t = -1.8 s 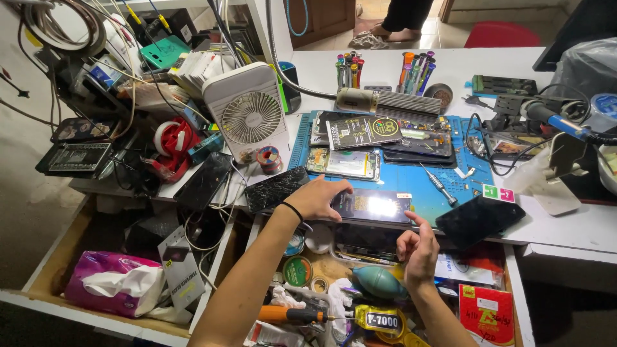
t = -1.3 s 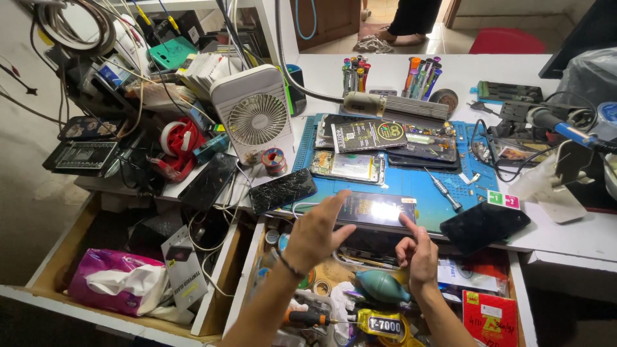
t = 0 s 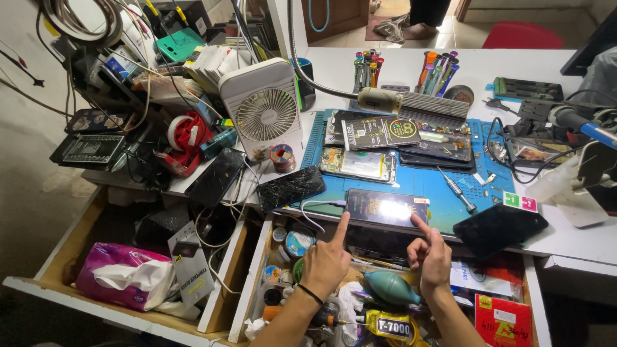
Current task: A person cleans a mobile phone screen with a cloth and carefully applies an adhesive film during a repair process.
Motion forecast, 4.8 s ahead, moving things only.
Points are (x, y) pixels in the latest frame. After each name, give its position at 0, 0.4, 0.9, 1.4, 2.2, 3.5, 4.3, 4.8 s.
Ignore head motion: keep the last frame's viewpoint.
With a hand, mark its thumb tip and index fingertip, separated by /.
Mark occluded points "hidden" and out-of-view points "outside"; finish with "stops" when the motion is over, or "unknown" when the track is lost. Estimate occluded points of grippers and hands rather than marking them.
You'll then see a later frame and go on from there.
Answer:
clear glass screen protector with red tab: (388, 209) (388, 209) (387, 208) (388, 209) (388, 209) (388, 209) (389, 215) (380, 227)
left hand: (339, 252)/(344, 212) (339, 252)/(344, 212) (338, 252)/(343, 212) (338, 252)/(344, 212) (338, 252)/(344, 212) (334, 243)/(341, 209) (354, 245)/(361, 245) (363, 252)/(355, 238)
right hand: (436, 230)/(416, 216) (436, 230)/(415, 215) (436, 229)/(415, 216) (437, 229)/(415, 216) (437, 230)/(415, 216) (433, 236)/(417, 216) (405, 228)/(400, 218) (395, 241)/(388, 237)

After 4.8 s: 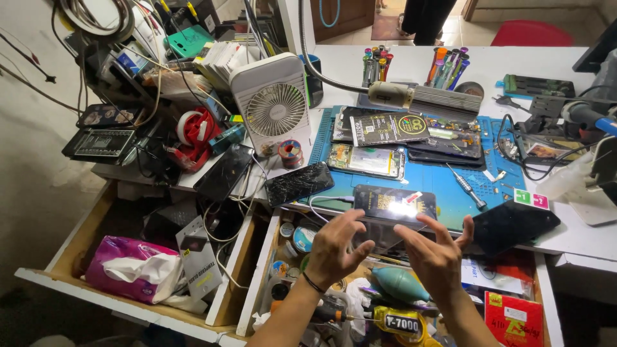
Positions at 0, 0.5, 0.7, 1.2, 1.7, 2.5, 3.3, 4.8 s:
clear glass screen protector with red tab: (388, 222) (388, 223) (322, 214) (359, 231) (502, 232) (503, 221) stops
green and pink wipe packet: (531, 199) (531, 199) (531, 199) (531, 199) (531, 199) (529, 192) (412, 223) (400, 253)
left hand: (372, 245)/(363, 232) (361, 241)/(347, 224) (331, 237)/(324, 223) (361, 255)/(363, 225) (513, 264)/(507, 234) (519, 185)/(508, 176) (403, 230)/(405, 221) (409, 255)/(400, 265)
right hand: (402, 235)/(395, 231) (405, 262)/(410, 260) (405, 259)/(397, 249) (382, 256)/(371, 251) (383, 252)/(371, 247) (398, 251)/(398, 249) (423, 241)/(406, 244) (405, 241)/(413, 263)

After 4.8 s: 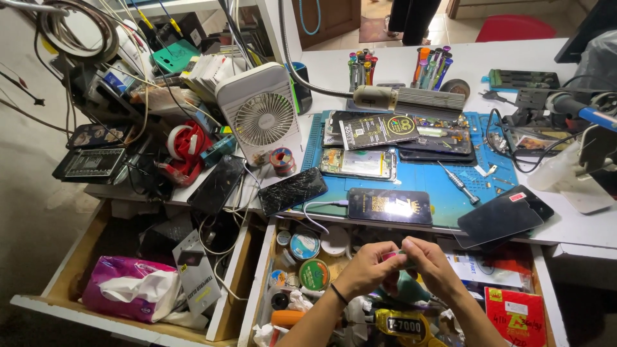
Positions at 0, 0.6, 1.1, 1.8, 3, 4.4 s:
green and pink wipe packet: (397, 256) (397, 239) (398, 245) hidden hidden hidden
protective film with gold print: (389, 205) (389, 205) (389, 205) (389, 204) (384, 203) (302, 191)
left hand: (407, 258)/(399, 268) (400, 245)/(395, 245) (394, 240)/(392, 243) (405, 214)/(418, 205) (429, 202)/(432, 202) (276, 188)/(281, 182)
right hand: (403, 244)/(412, 266) (410, 234)/(405, 254) (398, 240)/(390, 254) (407, 245)/(425, 256) (401, 242)/(406, 250) (411, 241)/(418, 251)

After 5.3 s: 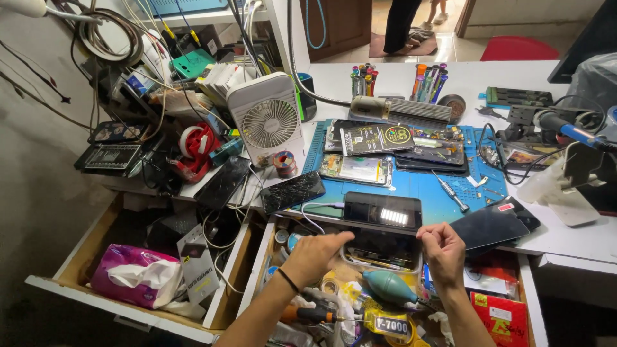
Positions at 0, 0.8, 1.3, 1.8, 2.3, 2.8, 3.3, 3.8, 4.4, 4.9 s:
green and pink wipe packet: hidden hidden hidden (422, 249) (402, 251) (394, 241) (393, 245) (393, 249) (397, 252) (388, 243)
left hand: (329, 252)/(352, 237) (385, 230)/(398, 187) (383, 230)/(396, 181) (376, 234)/(380, 231) (402, 257)/(401, 249) (391, 246)/(389, 251) (390, 264)/(391, 274) (393, 253)/(381, 267) (400, 259)/(398, 259) (388, 248)/(386, 249)
right hand: (424, 236)/(430, 246) (423, 236)/(428, 247) (422, 236)/(429, 248) (419, 232)/(425, 244) (403, 239)/(408, 251) (396, 240)/(383, 248) (389, 251)/(392, 272) (395, 243)/(396, 265) (408, 239)/(403, 263) (399, 240)/(398, 259)

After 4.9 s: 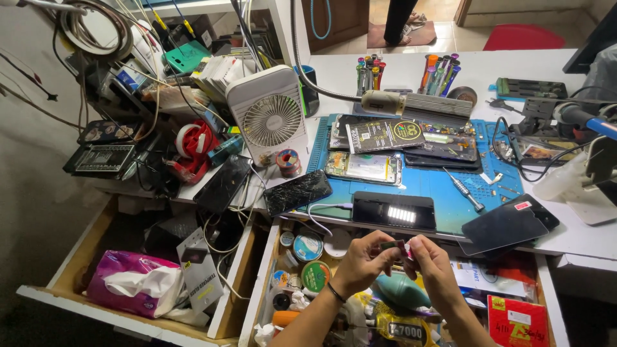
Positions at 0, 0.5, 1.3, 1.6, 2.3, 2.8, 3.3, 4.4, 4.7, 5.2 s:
left hand: (400, 253)/(398, 253) (401, 257)/(389, 262) (390, 247)/(389, 262) (398, 246)/(397, 252) (397, 248)/(400, 250) (399, 249)/(398, 250) (403, 254)/(402, 257) (389, 233)/(392, 238) (402, 249)/(398, 246) (396, 251)/(398, 249)
right hand: (410, 242)/(410, 263) (397, 250)/(400, 263) (403, 248)/(403, 268) (412, 246)/(403, 260) (407, 250)/(404, 250) (401, 253)/(397, 250) (409, 251)/(410, 257) (402, 250)/(399, 251) (404, 248)/(402, 251) (405, 248)/(402, 255)

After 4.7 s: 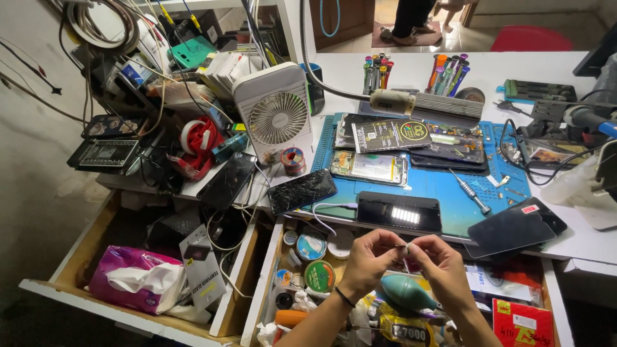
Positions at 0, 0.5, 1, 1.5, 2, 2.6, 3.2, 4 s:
green and pink wipe packet: (405, 256) (406, 252) (403, 247) (404, 247) (403, 249) (387, 266) (381, 271) hidden
small white cleaning wipe: hidden hidden hidden hidden hidden (435, 236) (421, 241) (404, 241)
left hand: (407, 250)/(404, 247) (402, 252)/(404, 250) (404, 248)/(402, 247) (407, 255)/(402, 244) (403, 254)/(398, 246) (394, 256)/(393, 261) (393, 243)/(393, 239) (406, 248)/(405, 243)
right hand: (409, 249)/(407, 252) (411, 249)/(407, 256) (407, 253)/(401, 242) (410, 251)/(407, 252) (410, 250)/(403, 249) (440, 234)/(434, 243) (423, 240)/(421, 250) (408, 248)/(400, 246)

